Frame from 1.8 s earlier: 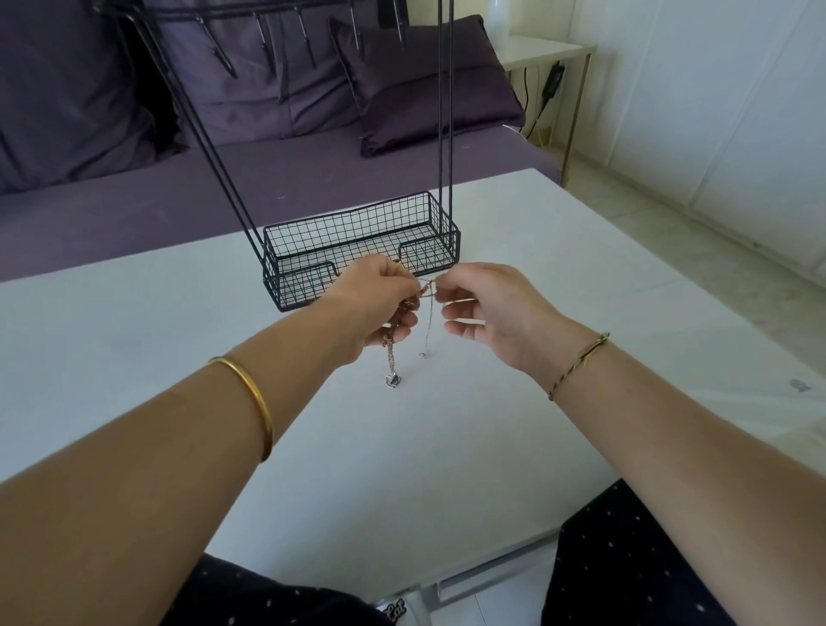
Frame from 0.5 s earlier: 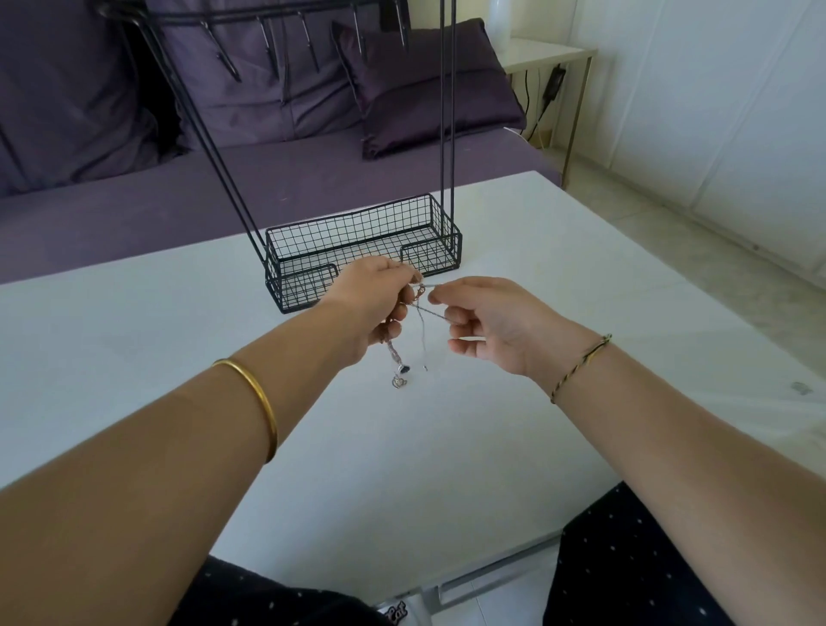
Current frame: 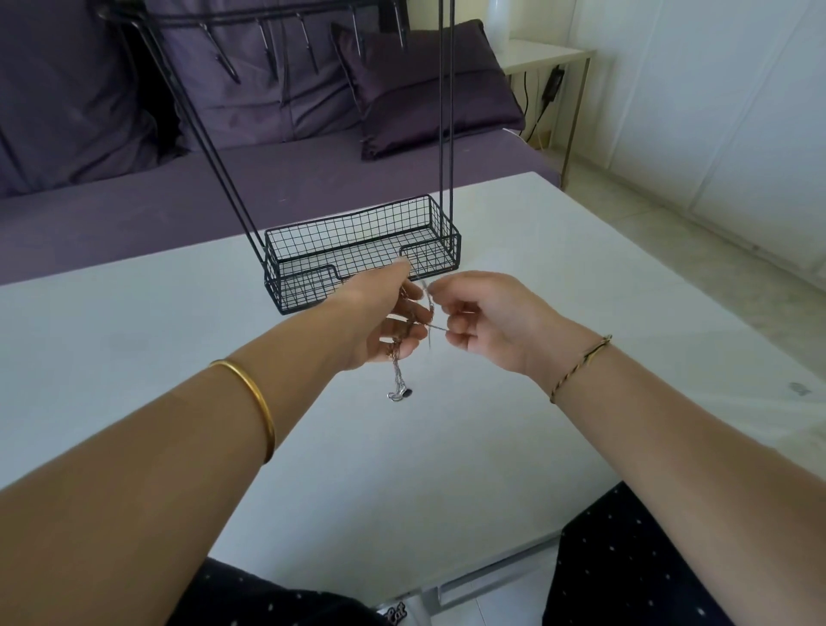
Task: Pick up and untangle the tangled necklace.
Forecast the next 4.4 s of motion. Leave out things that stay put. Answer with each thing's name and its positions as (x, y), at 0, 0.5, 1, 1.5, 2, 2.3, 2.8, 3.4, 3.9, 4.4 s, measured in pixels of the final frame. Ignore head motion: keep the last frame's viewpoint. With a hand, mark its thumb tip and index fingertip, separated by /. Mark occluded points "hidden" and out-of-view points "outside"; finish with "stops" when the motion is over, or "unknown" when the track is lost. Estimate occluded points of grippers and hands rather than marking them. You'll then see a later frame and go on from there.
tangled chain necklace with pendants: (409, 325) (414, 310) (400, 322) (406, 329) (404, 316) (398, 305) (394, 305) (402, 305) (423, 307) (413, 323)
left hand: (406, 261)/(420, 299) (407, 268)/(423, 279) (401, 256)/(424, 306) (404, 250)/(423, 311) (403, 239)/(406, 276) (405, 232)/(415, 255) (402, 223)/(409, 261) (405, 223)/(396, 244) (441, 244)/(434, 248) (448, 250)/(442, 243)
right hand: (428, 297)/(431, 291) (432, 294)/(431, 285) (445, 301)/(437, 296) (435, 303)/(429, 297) (451, 291)/(451, 287) (452, 293)/(451, 294) (446, 276)/(439, 270) (425, 313)/(430, 315) (421, 306)/(427, 315) (419, 314)/(416, 319)

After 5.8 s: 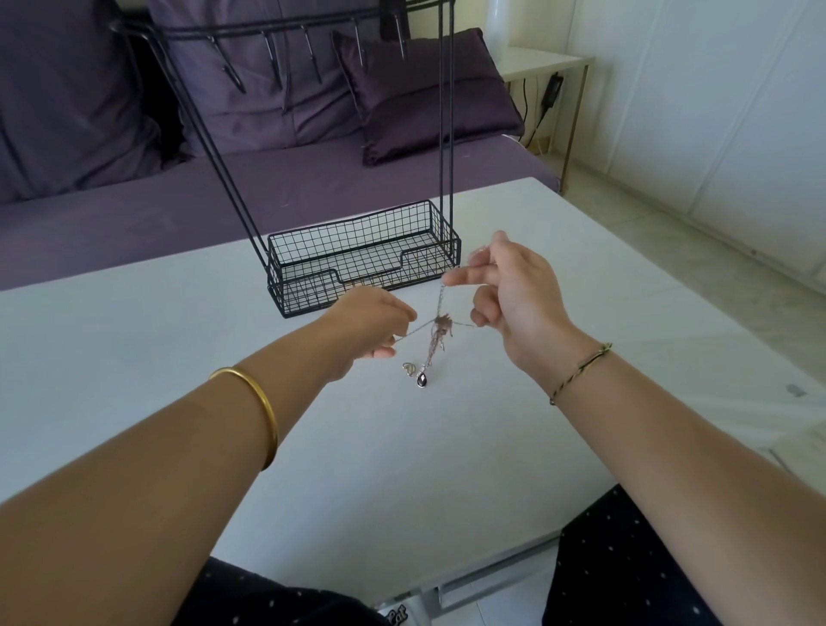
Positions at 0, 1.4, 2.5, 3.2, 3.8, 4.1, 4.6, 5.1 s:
tangled chain necklace with pendants: (441, 328) (437, 334) (421, 351) (431, 351) (422, 332) (410, 334) (412, 350) (438, 344)
left hand: (397, 330)/(415, 328) (408, 299)/(413, 299) (415, 307)/(412, 308) (425, 330)/(421, 310) (426, 305)/(438, 307) (412, 312)/(430, 311) (424, 340)/(426, 330) (444, 326)/(444, 322)
right hand: (496, 233)/(477, 262) (485, 325)/(471, 299) (434, 348)/(434, 352) (430, 335)/(437, 333) (445, 283)/(451, 299) (458, 267)/(469, 290) (457, 261)/(465, 281) (457, 267)/(462, 281)

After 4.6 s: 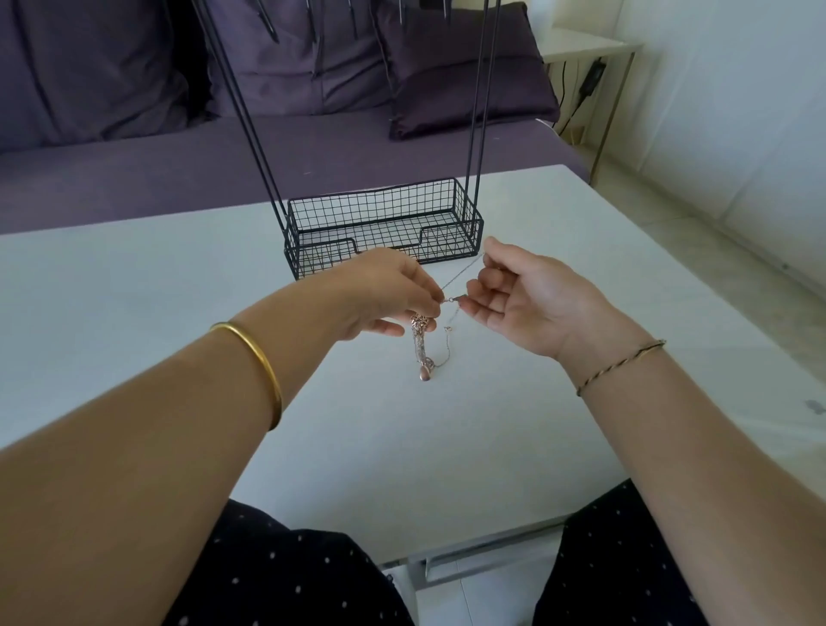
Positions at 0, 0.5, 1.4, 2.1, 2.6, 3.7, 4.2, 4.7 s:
tangled chain necklace with pendants: (425, 325) (451, 322) (452, 301) (459, 293) (443, 295) (458, 280) (462, 290) (445, 288)
left hand: (437, 317)/(440, 307) (459, 305)/(460, 300) (452, 254)/(457, 257) (433, 277)/(442, 279) (429, 255)/(425, 292) (438, 298)/(439, 297) (451, 289)/(453, 288) (404, 241)/(423, 247)
right hand: (479, 239)/(486, 260) (479, 245)/(483, 260) (455, 273)/(451, 277) (481, 265)/(484, 263) (462, 278)/(461, 280) (468, 242)/(467, 263) (474, 256)/(463, 255) (456, 272)/(453, 271)

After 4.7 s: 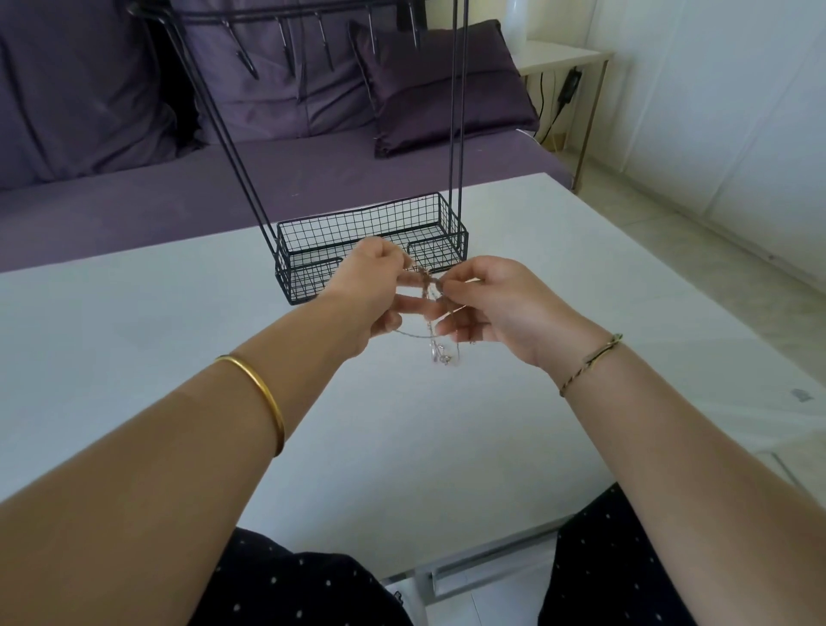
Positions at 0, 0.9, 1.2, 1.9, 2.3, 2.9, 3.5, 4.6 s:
tangled chain necklace with pendants: (432, 302) (390, 311) (414, 305) (384, 297) (390, 304) (413, 295) (420, 302) (425, 307)
left hand: (390, 259)/(408, 264) (388, 259)/(406, 268) (407, 253)/(421, 264) (370, 280)/(382, 283) (380, 295)/(388, 285) (410, 278)/(414, 270) (419, 273)/(423, 269) (419, 281)/(425, 281)
right hand: (442, 286)/(439, 285) (465, 285)/(449, 281) (422, 294)/(411, 297) (457, 315)/(445, 297) (465, 282)/(468, 284) (484, 279)/(481, 275) (412, 283)/(420, 287) (426, 283)/(432, 288)

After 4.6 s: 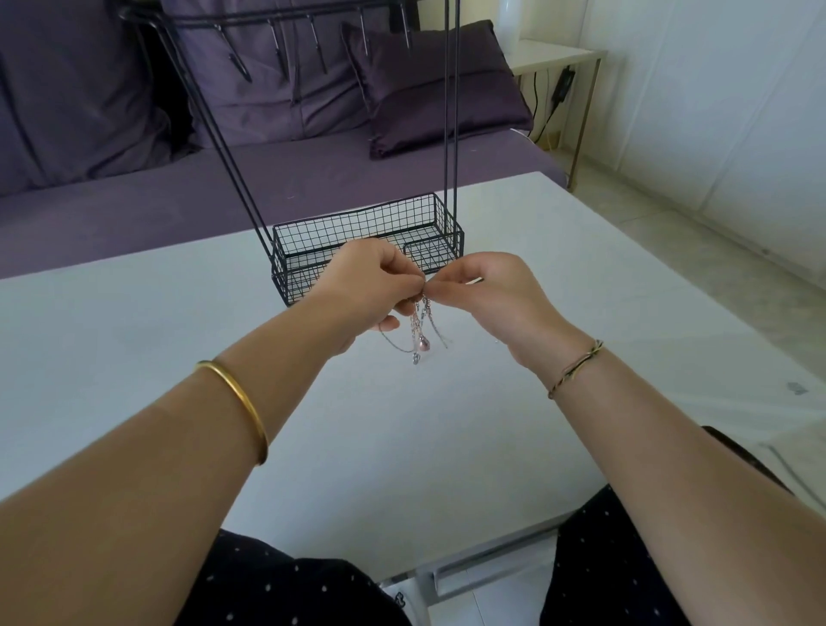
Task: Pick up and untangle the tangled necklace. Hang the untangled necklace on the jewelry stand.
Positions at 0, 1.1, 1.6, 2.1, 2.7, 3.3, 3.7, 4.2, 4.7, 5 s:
left hand: (415, 282)/(421, 282) (415, 279)/(421, 279) (418, 303)/(428, 303) (399, 278)/(414, 277) (406, 281)/(403, 283) (404, 273)/(407, 271) (422, 286)/(428, 290) (421, 279)/(428, 291) (424, 280)/(425, 288) (416, 277)/(415, 282)
right hand: (423, 283)/(428, 288) (434, 296)/(440, 299) (446, 292)/(444, 289) (446, 298)/(446, 297) (465, 275)/(462, 275) (445, 296)/(445, 298) (442, 287)/(458, 276) (458, 290)/(438, 296) (435, 290)/(433, 301) (445, 292)/(445, 301)

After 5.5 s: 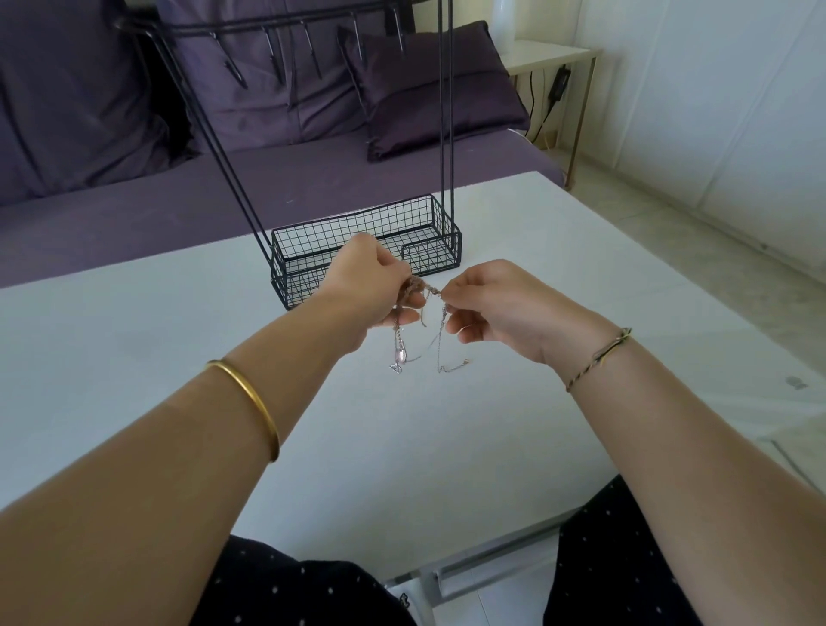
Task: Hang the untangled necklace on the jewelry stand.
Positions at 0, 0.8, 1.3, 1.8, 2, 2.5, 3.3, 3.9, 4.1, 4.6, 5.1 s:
tangled chain necklace with pendants: (418, 302) (418, 308) (415, 306) (409, 305) (407, 302) (393, 302) (399, 299) (402, 330) (396, 331) (393, 313) (412, 291)
left hand: (402, 267)/(407, 277) (412, 281)/(412, 286) (403, 272)/(412, 279) (390, 272)/(402, 281) (379, 273)/(395, 280) (351, 266)/(365, 272) (342, 294)/(360, 303) (393, 320)/(390, 322) (380, 331)/(388, 330) (358, 280)/(368, 283) (383, 264)/(388, 262)
right hand: (445, 293)/(445, 304) (454, 292)/(456, 305) (462, 285)/(462, 298) (477, 277)/(481, 267) (488, 267)/(488, 258) (477, 302)/(467, 301) (534, 255)/(522, 244) (546, 269)/(537, 244) (528, 282)/(516, 254) (468, 370)/(475, 362) (445, 314)/(439, 308)

